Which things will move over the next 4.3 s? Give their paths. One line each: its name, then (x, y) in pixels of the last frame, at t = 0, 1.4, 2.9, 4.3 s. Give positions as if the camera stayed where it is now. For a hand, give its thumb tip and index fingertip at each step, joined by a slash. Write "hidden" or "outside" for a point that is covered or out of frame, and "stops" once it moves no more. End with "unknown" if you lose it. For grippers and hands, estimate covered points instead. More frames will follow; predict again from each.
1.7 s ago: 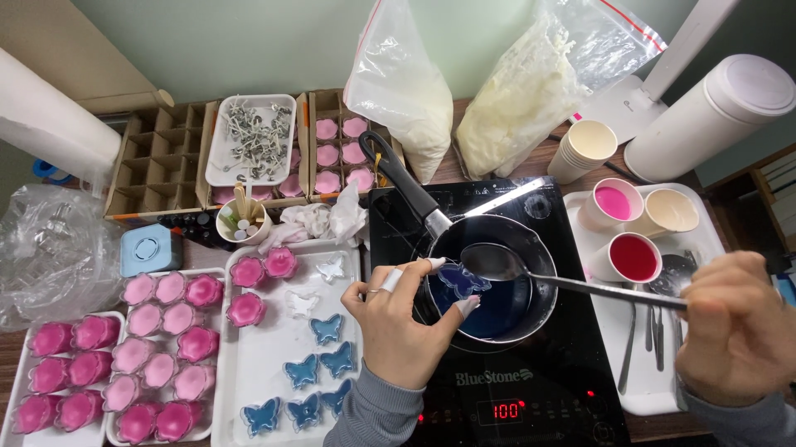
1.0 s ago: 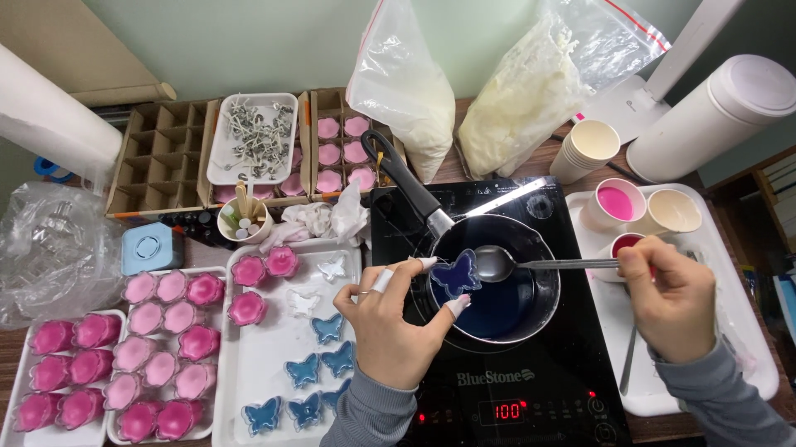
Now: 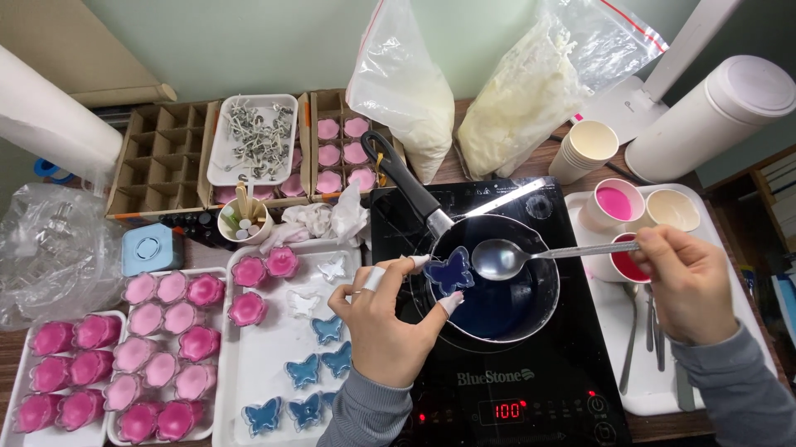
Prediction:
metal spoon: (566, 252) (573, 274) (509, 267) (542, 258)
clear butterfly mold: (449, 272) (459, 276) (461, 278) (371, 361)
left hand: (458, 302)/(423, 269) (470, 299)/(434, 269) (471, 307)/(436, 274) (377, 395)/(344, 352)
right hand: (646, 239)/(631, 243) (678, 288)/(685, 300) (548, 245)/(564, 248) (392, 391)/(383, 339)

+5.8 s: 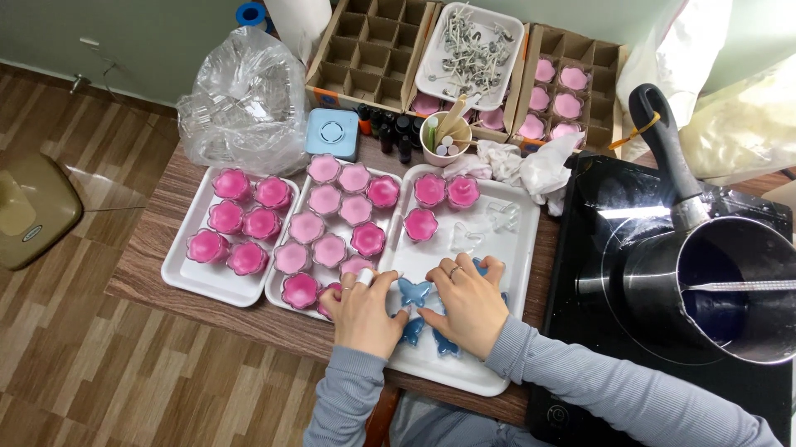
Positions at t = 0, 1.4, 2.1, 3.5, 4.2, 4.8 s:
clear butterfly mold: (465, 237) (465, 237) (465, 237) (560, 315) (715, 375) (673, 331)
left hand: (407, 314)/(397, 275) (395, 296)/(397, 278) (436, 285)/(430, 254) (538, 334)/(539, 281) (697, 399)/(688, 345) (661, 362)/(645, 308)
right hand: (422, 314)/(433, 281) (424, 314)/(438, 282) (470, 265)/(477, 242) (566, 336)/(579, 297) outside outside

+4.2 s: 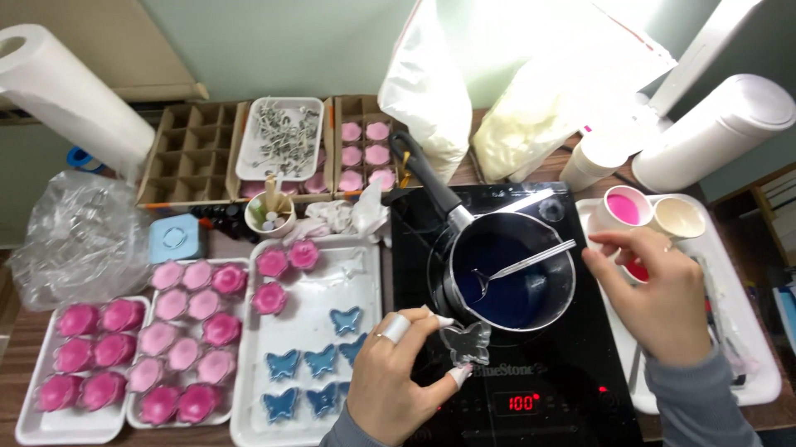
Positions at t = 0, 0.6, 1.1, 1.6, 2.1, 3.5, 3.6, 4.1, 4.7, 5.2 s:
metal spoon: (522, 264) (520, 263) (527, 282) (523, 273) (525, 272) (591, 240) (588, 240) (590, 242) (593, 242) (568, 246)
clear butterfly mold: (465, 343) (449, 315) (438, 308) (434, 306) (434, 303) (481, 248) (480, 249) (483, 248) (485, 252) (459, 245)
left hand: (464, 369)/(442, 325) (451, 343)/(425, 302) (444, 337)/(416, 298) (440, 334)/(412, 297) (439, 331)/(411, 294) (493, 276)/(458, 245) (495, 276)/(457, 249) (495, 274)/(461, 247) (497, 278)/(464, 248) (470, 274)/(435, 246)
right hand: (587, 259)/(593, 239) (569, 249)/(568, 243) (584, 282)/(582, 271) (567, 282)/(558, 267) (590, 275)/(580, 264) (703, 237)/(685, 236) (697, 239)/(677, 235) (699, 235)/(680, 232) (712, 241)/(703, 232) (648, 241)/(636, 233)

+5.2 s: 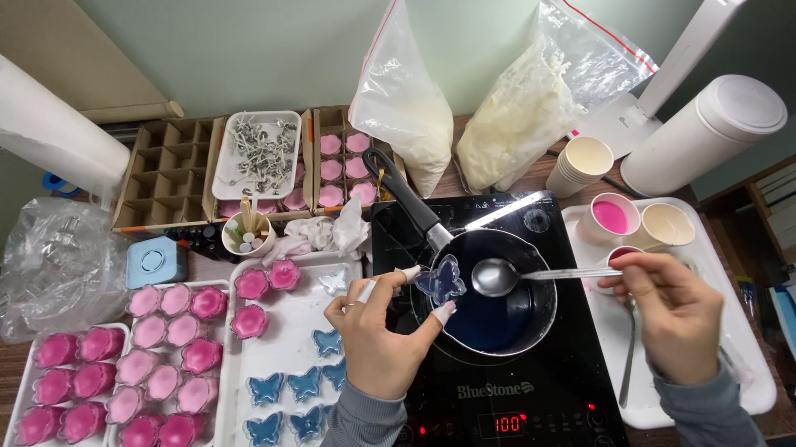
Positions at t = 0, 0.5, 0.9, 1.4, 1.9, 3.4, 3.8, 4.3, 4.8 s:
metal spoon: (553, 274) (516, 293) (521, 287) (575, 257) (568, 260) (525, 276) (516, 288) (556, 263) (562, 245)
clear butterfly mold: (440, 281) (433, 285) (430, 278) (450, 276) (464, 284) (446, 278) (445, 277) (439, 271) (461, 279)
left hand: (451, 311)/(415, 282) (443, 315)/(407, 286) (440, 309)/(403, 275) (460, 307)/(423, 277) (479, 307)/(442, 279) (458, 307)/(420, 280) (457, 309)/(419, 279) (449, 301)/(414, 270) (469, 304)/(436, 273)
right hand: (636, 269)/(623, 259) (579, 278)/(567, 271) (596, 274)/(581, 267) (680, 243)/(663, 240) (675, 243)/(659, 240) (588, 262)/(579, 253) (577, 265)/(565, 259) (634, 243)/(622, 236) (654, 220)/(640, 214)

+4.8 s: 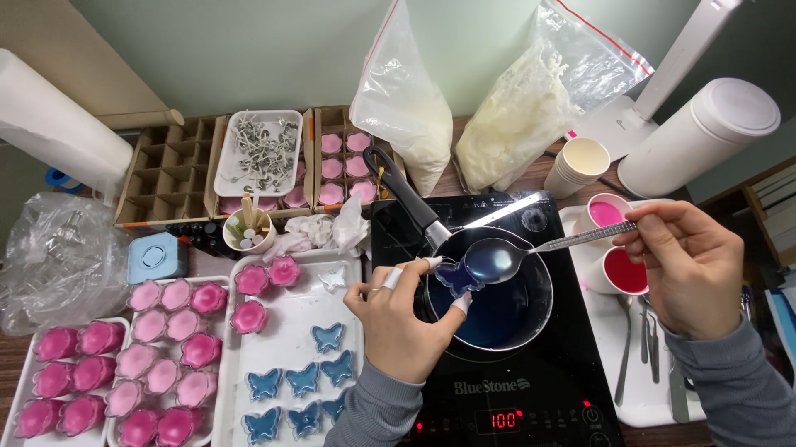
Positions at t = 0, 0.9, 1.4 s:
metal spoon: (557, 245) (566, 262) (556, 248)
right hand: (647, 220)/(634, 214) (672, 262)/(672, 252) (634, 227)/(626, 224)

